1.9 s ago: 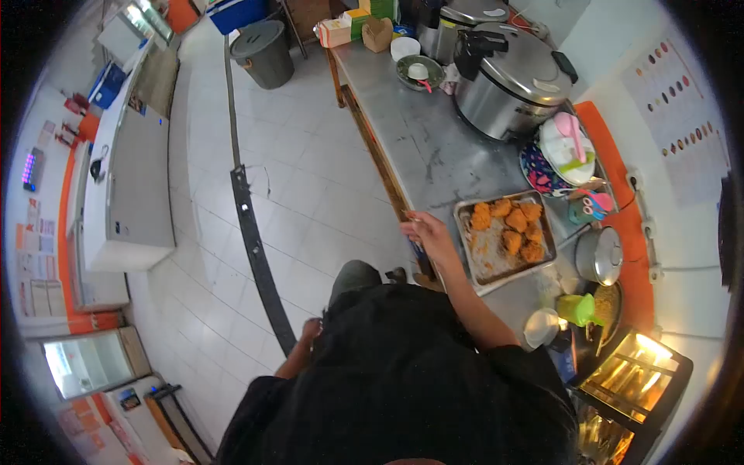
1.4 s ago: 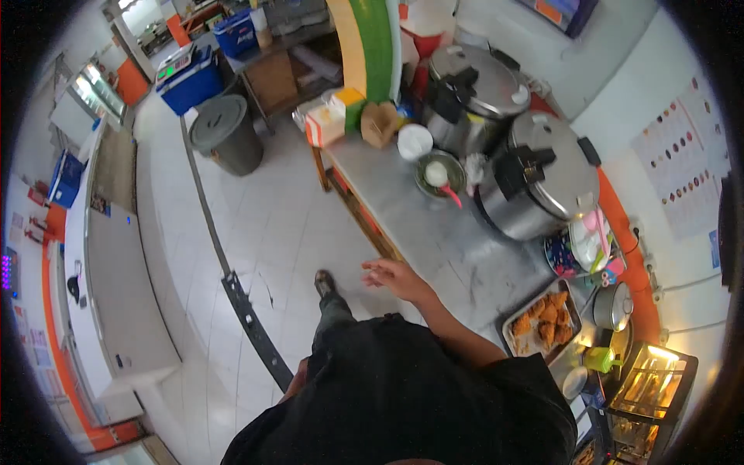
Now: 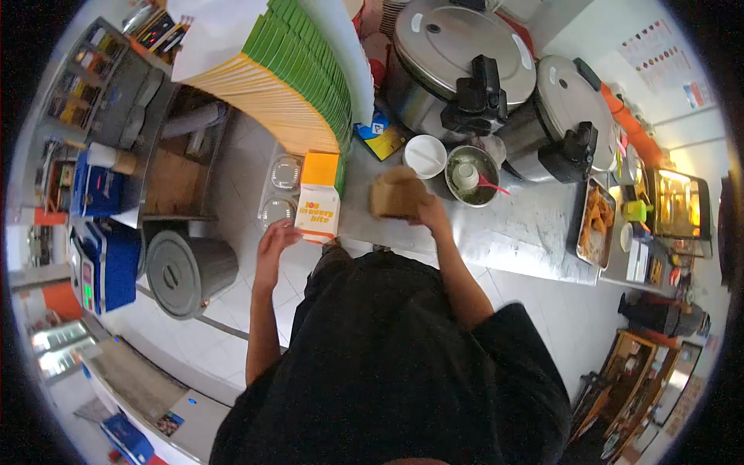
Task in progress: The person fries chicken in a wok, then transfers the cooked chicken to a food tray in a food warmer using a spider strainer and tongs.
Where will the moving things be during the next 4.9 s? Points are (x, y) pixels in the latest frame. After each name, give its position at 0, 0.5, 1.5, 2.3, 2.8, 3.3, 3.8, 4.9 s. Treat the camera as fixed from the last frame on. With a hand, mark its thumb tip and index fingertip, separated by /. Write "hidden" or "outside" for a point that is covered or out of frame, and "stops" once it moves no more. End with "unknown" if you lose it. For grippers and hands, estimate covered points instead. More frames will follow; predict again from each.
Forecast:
stack of brown paper trays: (398, 194) (526, 254) (552, 216) (552, 216) (552, 216) (552, 216) (561, 232) (389, 212)
blue and yellow glove box: (379, 133) (378, 132) (385, 177) (395, 212) (383, 169) (384, 149) (373, 127) hidden
left hand: (280, 229)/(291, 221) (384, 151)/(374, 157) (398, 189)/(365, 174) (385, 231)/(360, 200) (379, 189)/(355, 166) (402, 192)/(391, 165) (377, 155)/(375, 134) (366, 244)/(373, 212)
right hand: (414, 207)/(413, 204) (524, 267)/(519, 267) (525, 248)/(524, 244) (417, 255)/(413, 229) (488, 251)/(488, 233) (562, 235)/(566, 249) (544, 241)/(541, 238) (405, 326)/(425, 319)

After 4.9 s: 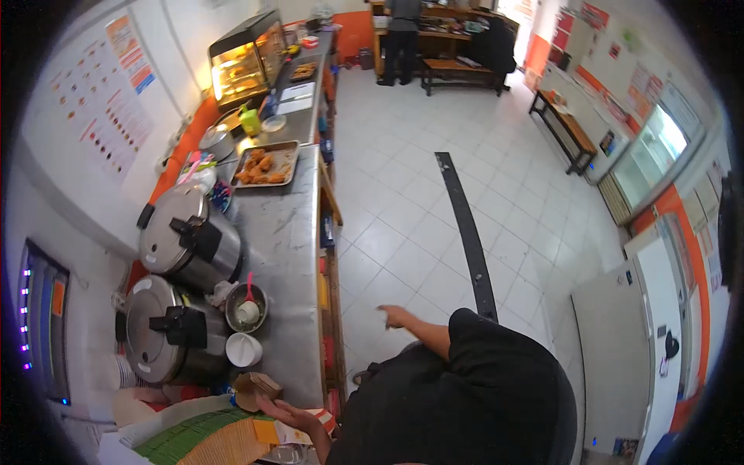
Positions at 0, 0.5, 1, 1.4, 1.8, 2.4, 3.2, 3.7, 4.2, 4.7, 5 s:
left hand: (280, 402)/(260, 399) (553, 294)/(553, 280) (534, 351)/(527, 351) (581, 365)/(576, 365) (630, 411)/(626, 410) unknown
right hand: (388, 329)/(377, 313) (534, 398)/(536, 397) (585, 431)/(585, 431) (577, 449)/(577, 449) (511, 458)/(507, 458) outside unknown

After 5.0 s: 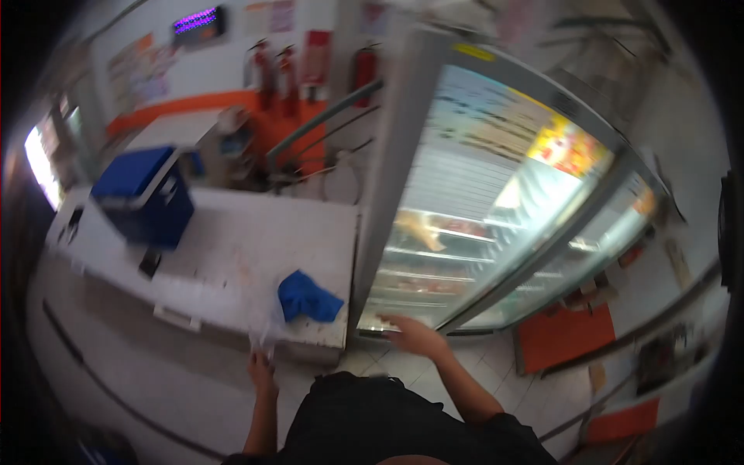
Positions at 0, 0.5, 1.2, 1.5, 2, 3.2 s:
clear plastic bag: (259, 320) outside outside outside (98, 440) hidden
left hand: (257, 348)/(260, 345) outside outside outside (96, 439)/(100, 441) unknown
right hand: (392, 335)/(384, 318) (324, 457)/(312, 449) (216, 457)/(218, 452) (177, 449)/(178, 445) (110, 407)/(112, 405) unknown

